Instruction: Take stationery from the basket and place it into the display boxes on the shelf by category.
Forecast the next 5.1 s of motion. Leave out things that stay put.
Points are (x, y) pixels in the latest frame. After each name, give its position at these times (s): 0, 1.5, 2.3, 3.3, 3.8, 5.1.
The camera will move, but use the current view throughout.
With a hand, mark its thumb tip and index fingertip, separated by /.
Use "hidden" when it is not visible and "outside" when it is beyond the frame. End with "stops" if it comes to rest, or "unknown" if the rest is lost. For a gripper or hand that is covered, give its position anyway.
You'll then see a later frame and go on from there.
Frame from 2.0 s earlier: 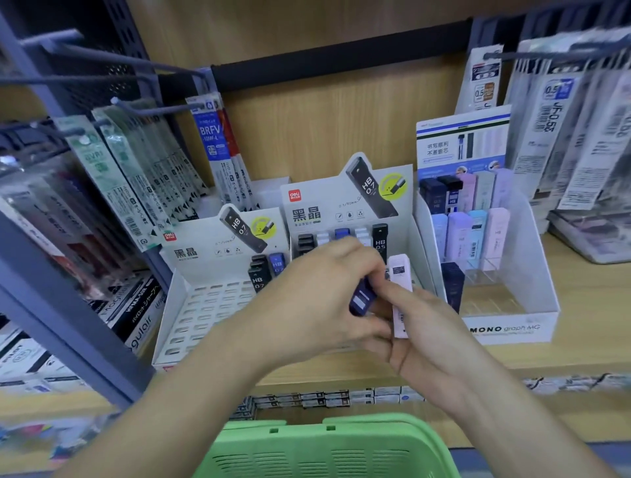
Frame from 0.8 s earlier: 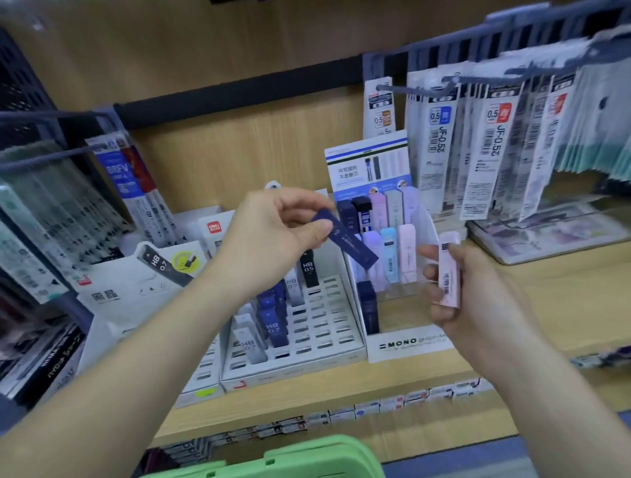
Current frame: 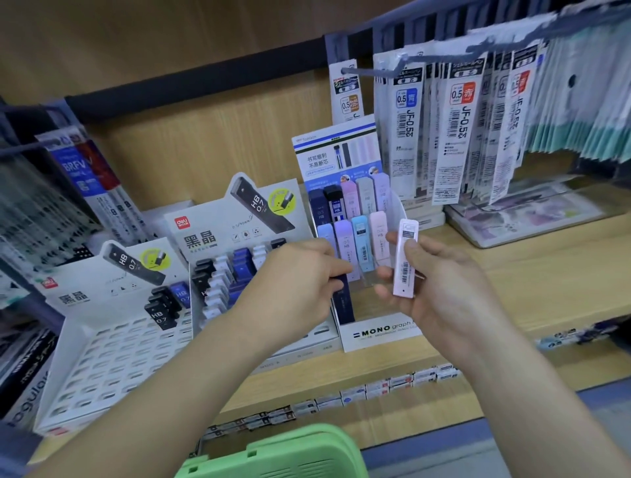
pink pencil lead case: (405, 258) (375, 213) hidden hidden hidden hidden
left hand: (340, 281)/(354, 270) (385, 206)/(382, 207) (384, 207)/(371, 205) outside outside outside
right hand: (399, 241)/(380, 236) (405, 264)/(409, 255) (421, 259)/(424, 238) outside outside outside

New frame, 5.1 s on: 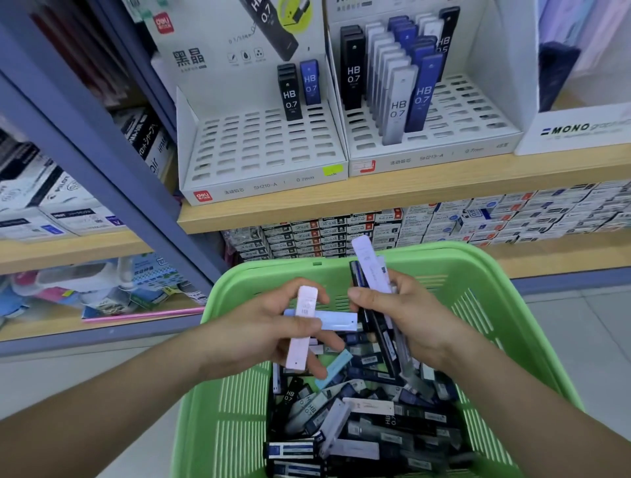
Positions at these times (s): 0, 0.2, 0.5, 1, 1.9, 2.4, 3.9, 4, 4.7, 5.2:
lavender pencil lead case: (372, 268) (361, 276) (360, 271) (368, 222) outside outside outside outside stops
pale pink pencil lead case: (302, 327) (304, 304) (307, 268) (307, 212) outside outside outside outside outside outside
light blue pencil lead case: (325, 320) (323, 312) (334, 307) (356, 254) outside outside outside outside outside outside
black HB 0.7 lead case: (380, 330) (395, 351) (404, 353) (439, 302) outside outside outside outside outside outside
lavender pencil lead case: (384, 276) (377, 275) (378, 268) (388, 211) outside outside outside outside outside outside
left hand: (325, 326)/(331, 308) (325, 302)/(327, 306) (328, 266)/(333, 269) (326, 208)/(340, 213) outside outside outside outside outside outside
right hand: (345, 296)/(350, 289) (340, 307)/(343, 292) (340, 305)/(349, 291) (350, 263)/(346, 248) (629, 4)/(588, 23) outside outside outside outside outside

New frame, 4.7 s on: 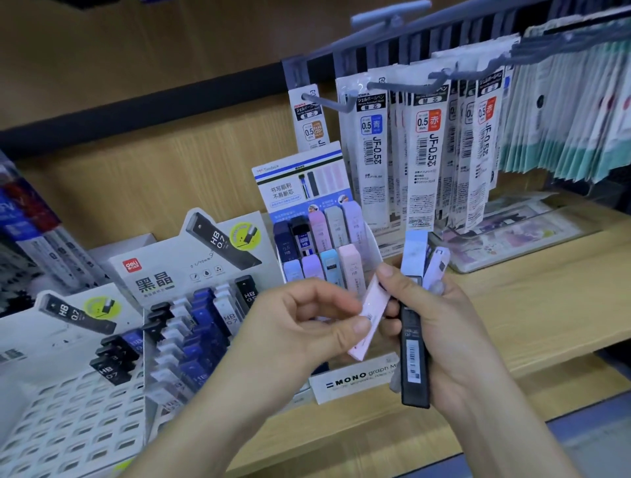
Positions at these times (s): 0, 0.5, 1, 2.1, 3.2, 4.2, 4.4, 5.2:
pale pink pencil lead case: (369, 317) (342, 274) (355, 276) stops
light blue pencil lead case: (414, 256) (395, 272) (472, 268) (357, 252) (311, 258) (285, 263) (325, 305) (332, 337)
black HB 0.7 lead case: (414, 350) (427, 371) (437, 329) (436, 362) (416, 344) (409, 335) (419, 339) (408, 341)
translucent grey HB lead case: (397, 376) (419, 396) (437, 357) (423, 396) (410, 392) (419, 366) (415, 388) (407, 392)
lavender pencil lead case: (436, 269) (417, 277) (489, 286) (428, 271) (440, 274) (442, 273) (442, 272) (433, 275)
left hand: (366, 330)/(361, 306) (342, 266)/(339, 224) (358, 256)/(344, 248) (337, 223)/(341, 207) (299, 247)/(301, 221) (277, 234)/(282, 220) (324, 288)/(329, 272) (329, 296)/(333, 296)
right hand: (376, 272)/(382, 278) (364, 306)/(370, 292) (446, 246)/(445, 278) (385, 279)/(374, 283) (390, 269)/(396, 284) (403, 261)/(397, 280) (408, 254)/(399, 282) (388, 265)/(392, 288)

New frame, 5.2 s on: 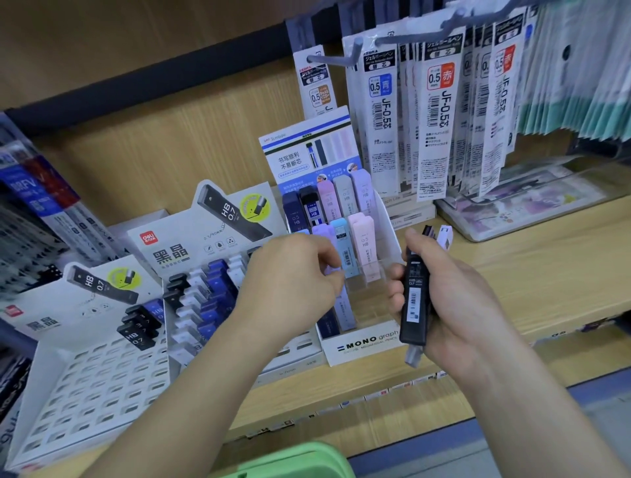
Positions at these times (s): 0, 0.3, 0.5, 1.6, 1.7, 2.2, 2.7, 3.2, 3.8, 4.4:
black HB 0.7 lead case: (415, 298) (409, 302) (403, 306) (190, 253) (202, 259) (256, 276) (259, 275) (256, 268) stops
black-capped striped lead case: hidden hidden hidden (315, 292) (327, 283) (345, 274) (334, 281) (304, 288) (290, 304) (306, 200)
blue HB 0.7 lead case: hidden hidden hidden hidden hidden hidden (341, 295) (320, 309) (327, 290) (396, 265)
translucent grey HB lead case: (415, 352) (408, 359) (400, 365) (339, 375) (348, 366) (363, 356) (363, 363) (347, 367) (345, 357) (399, 332)
lavender pencil lead case: (444, 239) (431, 243) (420, 244) (329, 288) (343, 280) (360, 277) (350, 284) (331, 291) (340, 280) (411, 261)
left hand: (339, 263)/(343, 263) (316, 234)/(328, 214) (322, 230)/(323, 216) (165, 231)/(166, 209) (186, 234)/(189, 217) (252, 254)/(262, 244) (253, 255)/(263, 244) (271, 233)/(269, 255) (288, 299)/(275, 295) (305, 189)/(303, 169)
right hand: (398, 229)/(401, 253) (391, 225)/(389, 258) (387, 223)/(377, 260) (291, 296)/(284, 284) (302, 283)/(296, 273) (322, 255)/(309, 260) (313, 281)/(290, 273) (278, 289)/(285, 285) (283, 286)/(299, 277) (365, 253)/(358, 246)

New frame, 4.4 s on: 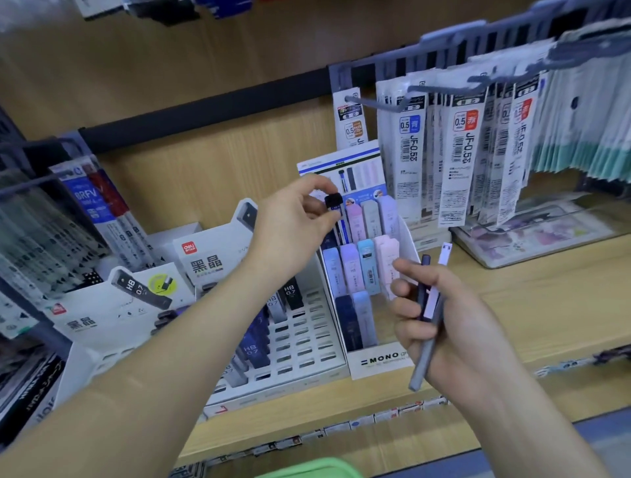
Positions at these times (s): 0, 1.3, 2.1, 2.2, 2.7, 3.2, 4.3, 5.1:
blue HB 0.7 lead case: (424, 284) (384, 291) (298, 315) (251, 308) (132, 331) (176, 327) hidden (183, 331)
translucent grey HB lead case: (426, 347) (421, 351) (372, 397) (357, 408) (255, 402) (238, 414) (166, 380) (66, 349)
lavender pencil lead case: (438, 281) (432, 275) (355, 302) (340, 315) (264, 348) (244, 361) (242, 385) (212, 398)
left hand: (338, 211)/(340, 194) (388, 302)/(393, 242) (280, 289)/(291, 290) (233, 287)/(241, 284) (131, 320)/(119, 317) (175, 313)/(175, 305) (168, 370)/(184, 345) (73, 302)/(86, 288)
right hand: (396, 272)/(387, 265) (391, 258)/(404, 277) (320, 299)/(319, 314) (305, 298)/(307, 322) (245, 336)/(241, 356) (231, 346)/(215, 372) (212, 367)/(222, 379) (206, 394)/(188, 399)

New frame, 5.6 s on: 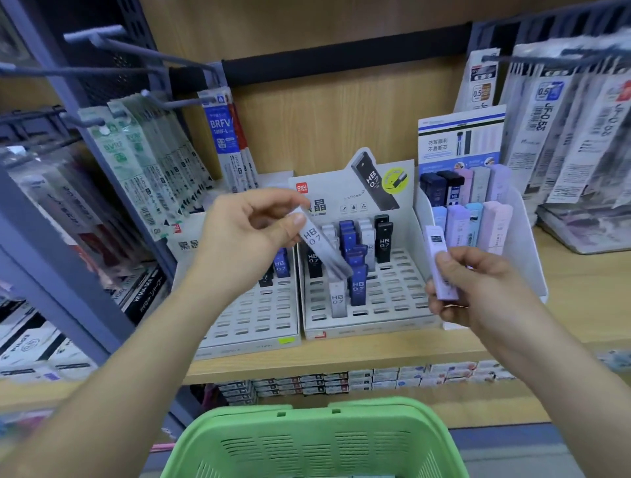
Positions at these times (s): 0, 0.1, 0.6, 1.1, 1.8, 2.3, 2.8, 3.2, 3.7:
translucent grey HB lead case: (321, 243) (343, 236) (376, 252) (378, 254) (374, 259) stops
lavender pencil lead case: (441, 263) (444, 264) (436, 267) (446, 265) (432, 267) (421, 273) (435, 268) (453, 248) (480, 167)
left hand: (301, 216)/(310, 203) (321, 213)/(331, 197) (381, 236)/(385, 228) (386, 236)/(390, 228) (351, 228)/(360, 227) (351, 235)/(350, 231) (424, 232)/(425, 226) (440, 224)/(443, 210) (462, 147)/(475, 132)
right hand: (433, 251)/(432, 264) (437, 255)/(434, 265) (434, 267)/(431, 263) (444, 265)/(444, 259) (431, 267)/(427, 263) (418, 275)/(417, 266) (433, 265)/(412, 261) (465, 254)/(452, 260) (543, 246)/(537, 221)

